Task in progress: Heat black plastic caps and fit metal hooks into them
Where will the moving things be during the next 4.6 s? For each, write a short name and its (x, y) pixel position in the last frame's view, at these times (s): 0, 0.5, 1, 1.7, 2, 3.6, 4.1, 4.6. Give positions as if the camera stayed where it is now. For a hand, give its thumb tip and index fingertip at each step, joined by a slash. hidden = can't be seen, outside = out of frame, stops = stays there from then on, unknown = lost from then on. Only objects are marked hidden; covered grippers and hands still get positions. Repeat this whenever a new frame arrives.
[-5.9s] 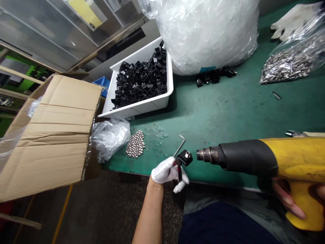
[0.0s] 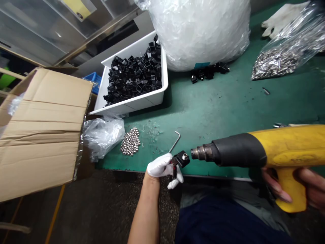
red and black pliers: (175, 168) (171, 170) (172, 171) (174, 171) (174, 171) (176, 160) stops
black plastic cap: (183, 159) (176, 163) (177, 164) (181, 165) (183, 165) (183, 147) stops
small silver metal insert: (184, 157) (178, 161) (179, 162) (183, 164) (185, 163) (184, 144) (186, 144) (187, 145)
left hand: (168, 158)/(181, 180) (168, 158)/(175, 180) (170, 160)/(173, 179) (169, 159)/(177, 186) (170, 160)/(177, 184) (173, 161)/(186, 160) stops

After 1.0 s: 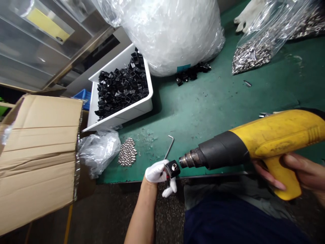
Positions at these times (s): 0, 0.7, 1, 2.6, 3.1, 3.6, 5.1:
red and black pliers: (168, 177) (170, 176) (170, 177) (171, 165) (173, 164) stops
black plastic cap: (173, 169) (177, 169) (178, 169) (176, 151) (177, 151) (178, 152) (180, 152)
small silver metal insert: (174, 167) (178, 168) (180, 167) (176, 148) (179, 148) (180, 148) (181, 149)
left hand: (165, 166)/(171, 184) (163, 166)/(175, 191) (164, 166)/(175, 189) (167, 167)/(181, 163) stops

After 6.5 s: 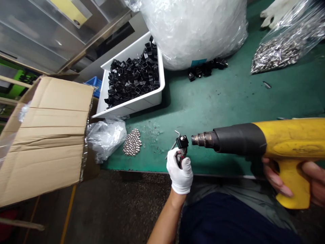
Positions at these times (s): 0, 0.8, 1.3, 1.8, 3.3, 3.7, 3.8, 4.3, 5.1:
yellow and black heat gun: (270, 139) (272, 138) (277, 136) hidden (262, 142) (263, 140) (263, 140) (265, 139) (267, 138)
black plastic cap: (182, 142) (184, 142) (188, 142) (190, 142) (180, 146) (180, 145) (180, 146) (183, 146) (185, 145)
small silver metal insert: (183, 138) (185, 138) (189, 138) (191, 138) (181, 143) (180, 143) (180, 143) (183, 143) (185, 142)
left hand: (186, 158)/(180, 151) (187, 158)/(182, 151) (190, 158)/(183, 151) (191, 159)/(183, 151) (189, 152)/(181, 155) stops

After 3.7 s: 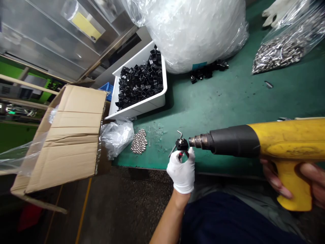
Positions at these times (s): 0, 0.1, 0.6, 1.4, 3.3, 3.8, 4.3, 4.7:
yellow and black heat gun: (266, 140) (266, 140) (268, 139) (271, 138) hidden hidden hidden outside
red and black pliers: (183, 154) (183, 154) (184, 154) (185, 153) (188, 154) (190, 154) (214, 164) (235, 149)
black plastic cap: (182, 144) (182, 145) (184, 144) (186, 144) (191, 145) (188, 140) (212, 141) (232, 126)
small silver metal insert: (182, 142) (182, 142) (185, 142) (186, 141) (192, 142) (188, 135) (213, 136) (232, 120)
left hand: (189, 151)/(182, 154) (189, 151)/(182, 153) (190, 150)/(183, 154) (190, 150)/(184, 154) (190, 154)/(184, 149) (195, 158)/(187, 148) (217, 168)/(209, 149) (206, 170)/(195, 149)

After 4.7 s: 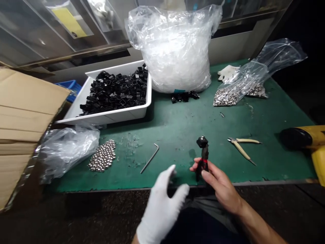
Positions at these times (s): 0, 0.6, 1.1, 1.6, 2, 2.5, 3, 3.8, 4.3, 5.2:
red and black pliers: (204, 161) (212, 169) (205, 172) (202, 174) (201, 176) (201, 180) (201, 179) (202, 191) (201, 192) (199, 190)
black plastic cap: (202, 142) (198, 155) (190, 160) (187, 164) (186, 168) (187, 170) (189, 169) (193, 174) (193, 174) (191, 173)
L-shaped metal hex key: (150, 158) (154, 151) (169, 165) (171, 168) (174, 172) (175, 173) (176, 173) (180, 178) stops
small silver metal insert: (202, 138) (195, 151) (187, 157) (184, 162) (183, 166) (184, 167) (185, 167) (191, 172) (191, 171) (188, 171)
left hand: (180, 184)/(172, 163) (152, 159)/(154, 157) (167, 172)/(170, 175) (169, 174)/(172, 177) (172, 178)/(176, 177) (174, 177)/(178, 177) (175, 178)/(181, 183) (178, 183)/(183, 193) stops
right hand: (203, 172)/(195, 161) (211, 177)/(205, 167) (205, 180)/(200, 169) (203, 183)/(197, 171) (203, 185)/(196, 174) (202, 187)/(197, 179) (201, 186)/(201, 188) (203, 196)/(197, 202) (203, 197)/(195, 203) (200, 195)/(193, 200)

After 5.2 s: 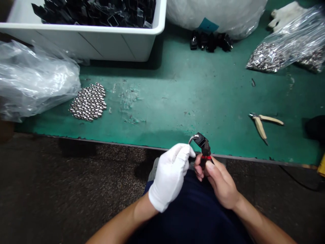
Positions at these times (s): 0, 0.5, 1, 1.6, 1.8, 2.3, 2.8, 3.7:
red and black pliers: (207, 158) (217, 157) (221, 160) (226, 162) (228, 166) (223, 173) (220, 169) (210, 155)
black plastic cap: (200, 140) (203, 141) (205, 146) (209, 147) (211, 150) (209, 157) (206, 153) (197, 137)
L-shaped metal hex key: (189, 142) (190, 143) (192, 146) (196, 147) (197, 149) (194, 148) (192, 147) (182, 142)
small silver metal insert: (196, 137) (199, 138) (201, 142) (204, 143) (206, 146) (205, 153) (200, 148) (180, 134)
left hand: (188, 148)/(192, 158) (191, 147)/(191, 159) (193, 149)/(186, 163) (197, 149)/(188, 164) (198, 151)/(188, 166) (194, 150)/(188, 164) (192, 150)/(191, 163) (180, 145)/(169, 164)
right hand: (208, 162)/(197, 165) (210, 162)/(211, 167) (216, 166)/(222, 172) (221, 169)/(225, 175) (222, 173)/(221, 180) (225, 181)/(221, 191) (221, 179)/(215, 187) (208, 161)/(201, 168)

